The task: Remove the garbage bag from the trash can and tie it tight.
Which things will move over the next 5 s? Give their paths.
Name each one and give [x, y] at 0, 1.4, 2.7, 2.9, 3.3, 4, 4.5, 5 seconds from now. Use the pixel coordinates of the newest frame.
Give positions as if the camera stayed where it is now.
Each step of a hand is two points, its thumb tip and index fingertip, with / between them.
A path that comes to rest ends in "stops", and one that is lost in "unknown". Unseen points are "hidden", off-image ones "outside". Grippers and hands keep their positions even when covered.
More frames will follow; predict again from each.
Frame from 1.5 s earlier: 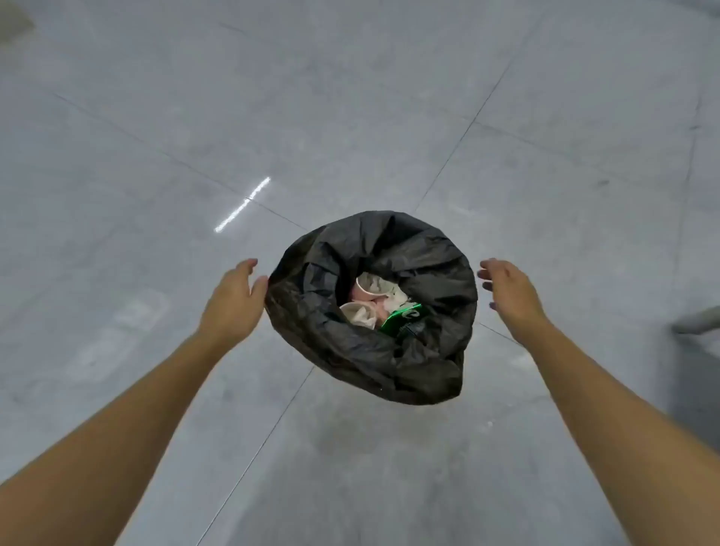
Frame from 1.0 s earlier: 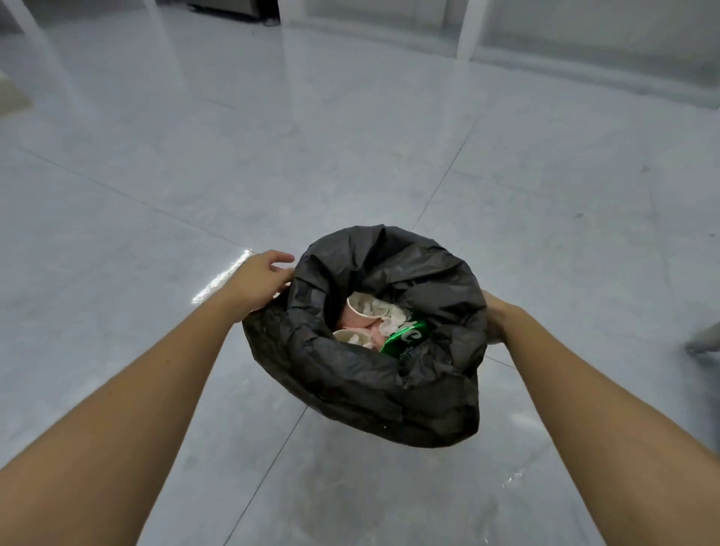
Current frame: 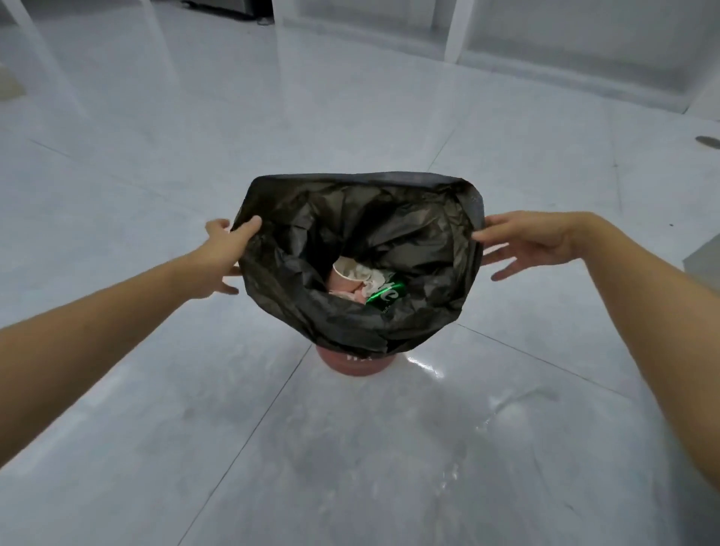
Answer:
black garbage bag: [360, 265] [360, 236] [357, 218] [355, 220] [357, 217] [364, 218] [377, 206] [356, 202]
left hand: [261, 215]/[237, 221] [235, 203]/[228, 149] [332, 182]/[324, 163] [327, 149]/[316, 171] [354, 135]/[334, 163] [327, 155]/[336, 169] [369, 245]/[344, 140] [346, 176]/[350, 146]
right hand: [472, 242]/[458, 243] [458, 177]/[477, 156] [458, 138]/[438, 128] [448, 157]/[424, 150] [388, 198]/[374, 189] [364, 165]/[357, 162] [370, 149]/[367, 143] [353, 212]/[340, 173]

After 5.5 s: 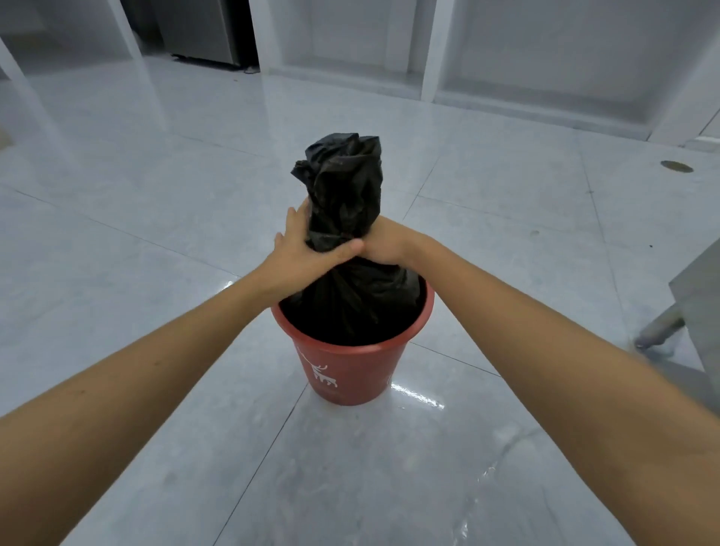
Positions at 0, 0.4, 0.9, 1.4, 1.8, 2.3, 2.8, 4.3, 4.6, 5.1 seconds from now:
black garbage bag: [349, 253] [356, 261] [358, 263] [345, 262] [341, 256] [319, 258] [337, 261] [345, 250] [355, 272] [374, 277]
clear plastic tie strip: [489, 471] [489, 471] [488, 468] [457, 414] [422, 353] [356, 238] [413, 295] [404, 286] [383, 256] [369, 247]
left hand: [365, 247]/[327, 201] [345, 217]/[355, 204] [363, 225]/[354, 215] [331, 208]/[343, 214] [351, 202]/[357, 217] [333, 198]/[323, 224] [346, 247]/[327, 260] [406, 257]/[407, 281] [381, 260]/[381, 218] [401, 225]/[402, 234]
right hand: [328, 244]/[324, 240] [409, 275]/[412, 255] outside/[450, 544] [499, 287]/[490, 282] [372, 219]/[367, 222] [351, 221]/[339, 228] [346, 214]/[345, 225] [359, 216]/[358, 235] [392, 256]/[380, 248] [375, 208]/[373, 220]

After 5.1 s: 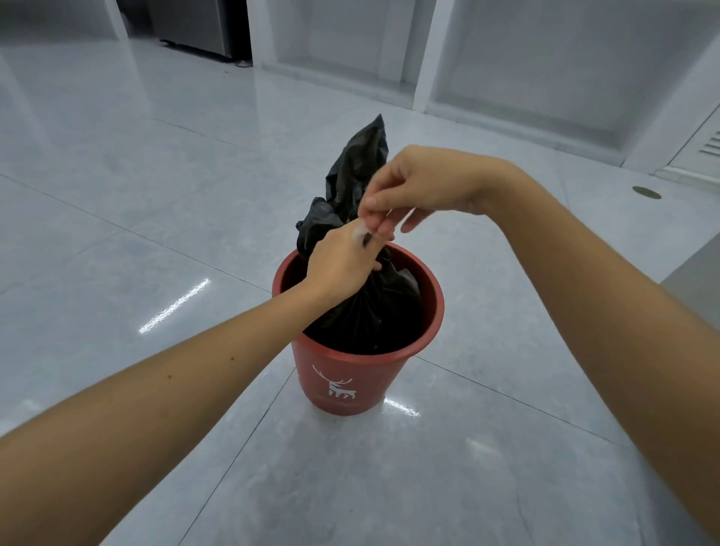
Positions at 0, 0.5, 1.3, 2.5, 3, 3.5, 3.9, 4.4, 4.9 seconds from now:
black garbage bag: [366, 270] [354, 270] [354, 270] hidden hidden [369, 332] [371, 311] [355, 249] outside
clear plastic tie strip: [366, 234] [365, 245] [346, 248] [391, 225] [357, 217] [372, 255] [378, 240] [408, 296] hidden
left hand: [392, 223]/[393, 233] [319, 216]/[339, 221] [294, 229]/[302, 237] unknown
right hand: [367, 203]/[365, 216] [390, 248]/[386, 257] [414, 248]/[422, 259] [371, 244]/[369, 237] [339, 225]/[342, 228] [371, 219]/[371, 232] [382, 208]/[382, 222] [381, 273]/[376, 225] outside

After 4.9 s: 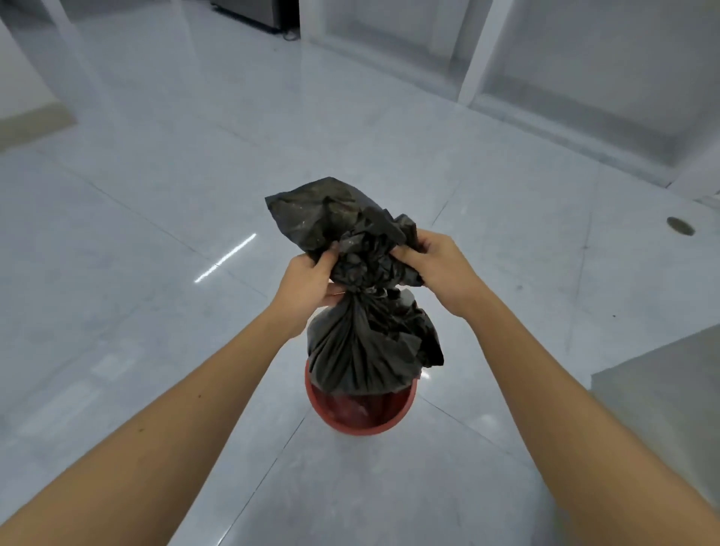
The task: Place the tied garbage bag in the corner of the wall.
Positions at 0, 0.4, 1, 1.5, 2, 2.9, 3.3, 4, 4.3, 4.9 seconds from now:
black garbage bag: [362, 295] hidden hidden hidden hidden outside outside outside outside outside
clear plastic tie strip: [315, 228] hidden hidden hidden hidden hidden hidden outside hidden hidden

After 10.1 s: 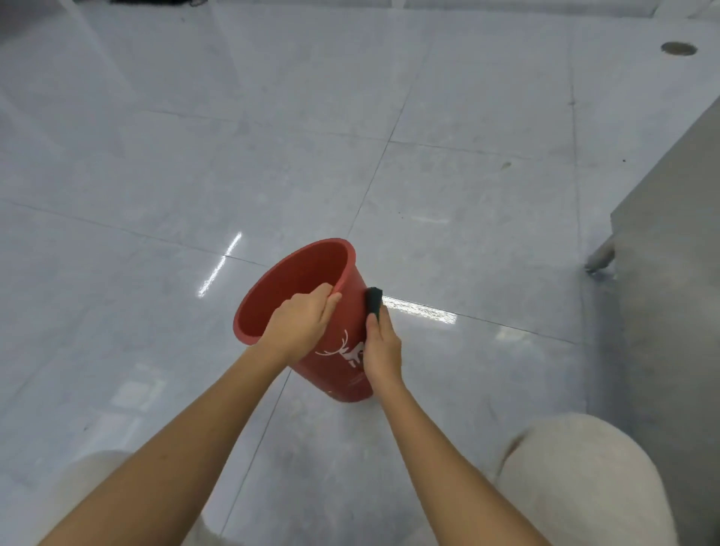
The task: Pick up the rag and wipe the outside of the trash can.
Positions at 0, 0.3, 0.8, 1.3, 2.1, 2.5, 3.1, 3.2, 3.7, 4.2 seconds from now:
red plastic trash can: [315, 321] [321, 340] [316, 340] [321, 332] [323, 331] [333, 337] [328, 328] [331, 328] [335, 326] [340, 339]
dark green folded rag: [374, 304] [349, 308] [344, 286] [353, 285] [381, 309] [370, 315] [355, 301] [381, 311] [364, 319] [383, 317]
left hand: [338, 290]/[328, 307] [317, 280]/[318, 307] [317, 289]/[316, 315] [336, 269]/[339, 291] [321, 292]/[318, 310] [335, 279]/[336, 291] [320, 301]/[322, 321] [326, 298]/[330, 316] [320, 286]/[331, 303] [338, 281]/[337, 298]
right hand: [375, 314]/[376, 298] [346, 322]/[354, 297] [348, 287]/[343, 269] [358, 291]/[355, 272] [384, 320]/[390, 299] [365, 329]/[379, 306] [349, 315]/[359, 292] [375, 327]/[388, 305] [359, 332]/[367, 306] [381, 332]/[387, 307]

